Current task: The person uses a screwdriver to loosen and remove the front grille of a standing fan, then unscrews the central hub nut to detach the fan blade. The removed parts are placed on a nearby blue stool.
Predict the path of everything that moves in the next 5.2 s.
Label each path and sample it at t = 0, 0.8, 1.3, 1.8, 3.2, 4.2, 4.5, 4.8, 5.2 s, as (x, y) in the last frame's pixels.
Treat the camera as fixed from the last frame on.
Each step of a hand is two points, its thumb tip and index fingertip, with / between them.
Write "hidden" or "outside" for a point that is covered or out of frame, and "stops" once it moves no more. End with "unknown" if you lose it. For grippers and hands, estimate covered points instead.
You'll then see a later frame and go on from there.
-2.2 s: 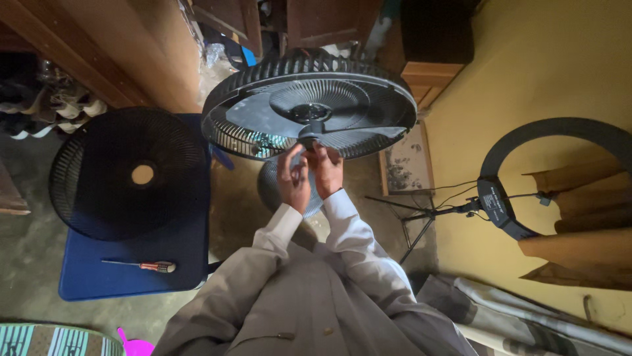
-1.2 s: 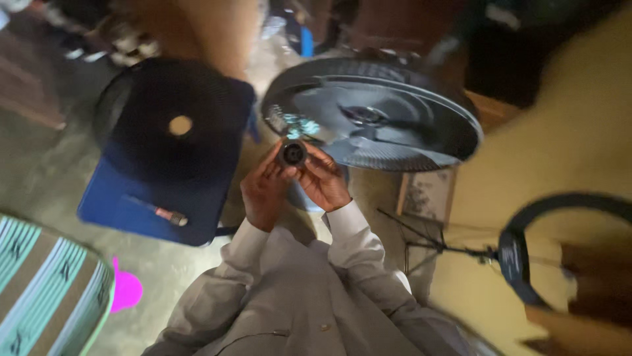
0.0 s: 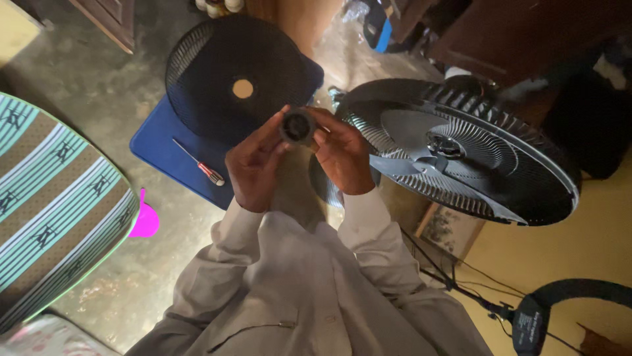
black round hub nut: (297, 127) (247, 128) (252, 99) hidden (258, 102) stops
black round front fan grille: (243, 89) (243, 89) (243, 89) (243, 89) (255, 92) (261, 103) stops
left hand: (288, 145)/(279, 111) (247, 147)/(247, 149) (249, 108)/(249, 112) (260, 112)/(254, 108) (258, 147)/(253, 131) (272, 196)/(266, 173) (301, 197)/(305, 176) (361, 201)/(374, 179) (413, 186)/(410, 162)
right hand: (320, 134)/(307, 110) (264, 140)/(264, 134) (263, 115)/(266, 108) unknown

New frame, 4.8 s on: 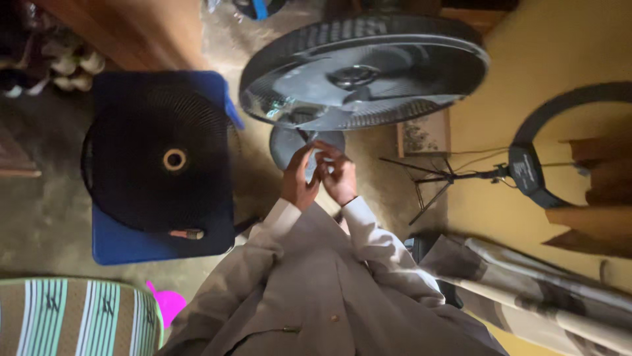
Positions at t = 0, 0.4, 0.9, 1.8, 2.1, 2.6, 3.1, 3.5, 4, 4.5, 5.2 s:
gray three-blade fan propeller: (355, 98) (355, 98) (362, 95) (373, 85) (373, 85) (373, 85) (373, 85) (373, 85) (373, 85) (371, 88) (361, 87)
left hand: (318, 169)/(311, 144) (347, 122)/(328, 104) (342, 113)/(321, 92) (349, 128)/(342, 108) (344, 126)/(341, 107) (345, 124)/(339, 107) (344, 124)/(339, 106) (337, 124)/(333, 109) (331, 120)/(327, 107) (312, 117)/(287, 104) (275, 95)/(248, 78)
right hand: (322, 162)/(316, 145) (377, 121)/(379, 110) (379, 127)/(408, 94) (377, 124)/(382, 107) (379, 123)/(383, 107) (379, 120)/(384, 102) (363, 113)/(363, 106) (358, 102)/(359, 101) (360, 100)/(360, 102) (358, 100)/(361, 101) (354, 104)/(356, 102)

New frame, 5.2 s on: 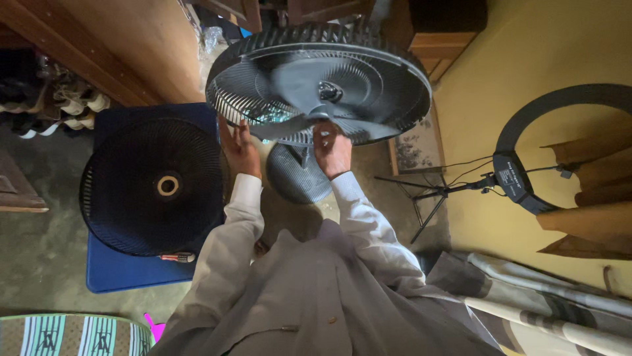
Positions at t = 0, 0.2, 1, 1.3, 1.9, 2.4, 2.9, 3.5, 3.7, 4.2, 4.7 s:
left hand: (244, 127)/(220, 113) (238, 127)/(219, 114) (285, 139)/(265, 125) (282, 153)/(268, 139) (280, 159)/(274, 148) (304, 154)/(301, 141) (307, 150)/(309, 138) (315, 153)/(313, 132) stops
right hand: (317, 130)/(319, 129) (315, 132)/(318, 126) (330, 148)/(355, 125) (316, 156)/(343, 132) (312, 159)/(311, 157) (326, 151)/(326, 149) (326, 157)/(324, 139) (319, 161)/(324, 135) stops

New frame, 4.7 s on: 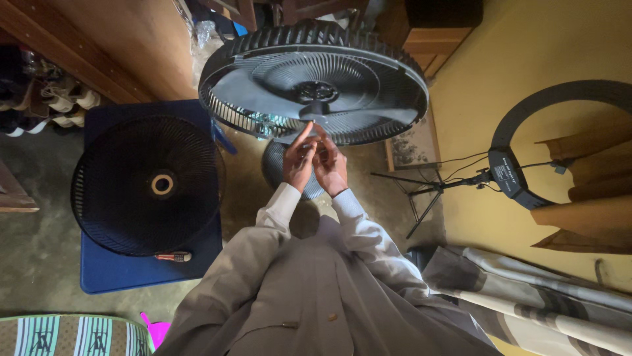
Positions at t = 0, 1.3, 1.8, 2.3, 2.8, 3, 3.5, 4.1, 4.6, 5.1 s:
left hand: (315, 145)/(310, 124) (314, 147)/(310, 124) (308, 147)/(304, 128) (302, 152)/(302, 140) (306, 151)/(307, 140) (306, 152)/(307, 141) (308, 150)/(308, 137) (312, 149)/(302, 128) (313, 149)/(299, 125) (315, 144)/(296, 121)
right hand: (317, 154)/(321, 131) (316, 152)/(319, 133) (340, 150)/(370, 125) (322, 178)/(328, 175) (319, 162)/(322, 164) (317, 159)/(318, 156) (319, 156)/(322, 141) (319, 152)/(324, 134) (320, 150)/(327, 125) (319, 148)/(331, 118)

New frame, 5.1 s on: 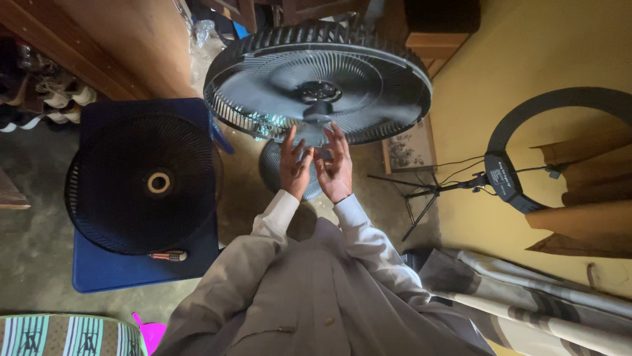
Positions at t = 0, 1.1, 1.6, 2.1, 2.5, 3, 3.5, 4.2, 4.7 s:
gray three-blade fan propeller: (317, 115) (317, 115) (305, 117) (306, 123) (300, 160) (263, 203) (233, 229) (226, 203) (201, 191)
left hand: (312, 151)/(293, 127) (307, 143)/(295, 121) (305, 130)/(291, 118) (304, 135)/(292, 129) (297, 173)/(285, 174) (273, 212)/(259, 203) (248, 237)/(250, 244) (244, 226)/(240, 219) (245, 224)/(239, 216)
right hand: (316, 155)/(328, 125) (319, 139)/(336, 112) (306, 129)/(321, 110) (309, 135)/(318, 118) (309, 171)/(312, 169) (278, 207)/(279, 191) (261, 230)/(258, 217) (257, 213)/(258, 206) (229, 200)/(231, 193)

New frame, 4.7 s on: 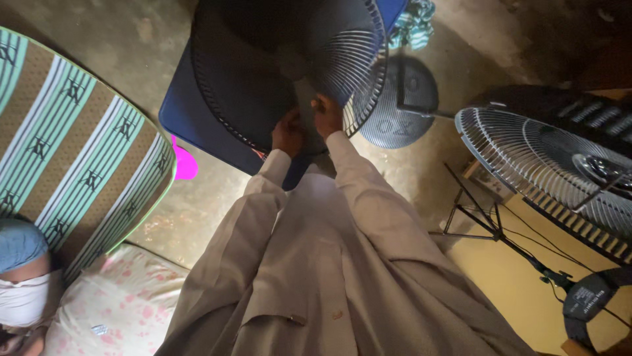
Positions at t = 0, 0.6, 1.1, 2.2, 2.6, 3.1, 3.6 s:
gray three-blade fan propeller: (292, 63) (290, 65) (289, 48) stops
red-handled screwdriver: (258, 152) (258, 152) hidden (233, 153) (261, 133) (484, 201) outside
left hand: (298, 125)/(298, 111) (302, 124)/(299, 114) (261, 133)/(272, 130) (256, 157)/(253, 156) (278, 152)/(272, 141) (374, 163)/(377, 145) (443, 210)/(452, 193)
right hand: (307, 92)/(314, 84) (305, 95)/(314, 86) (307, 109)/(316, 94) (261, 172)/(257, 157) (281, 160)/(281, 137) (390, 184)/(403, 152) (461, 226)/(487, 206)

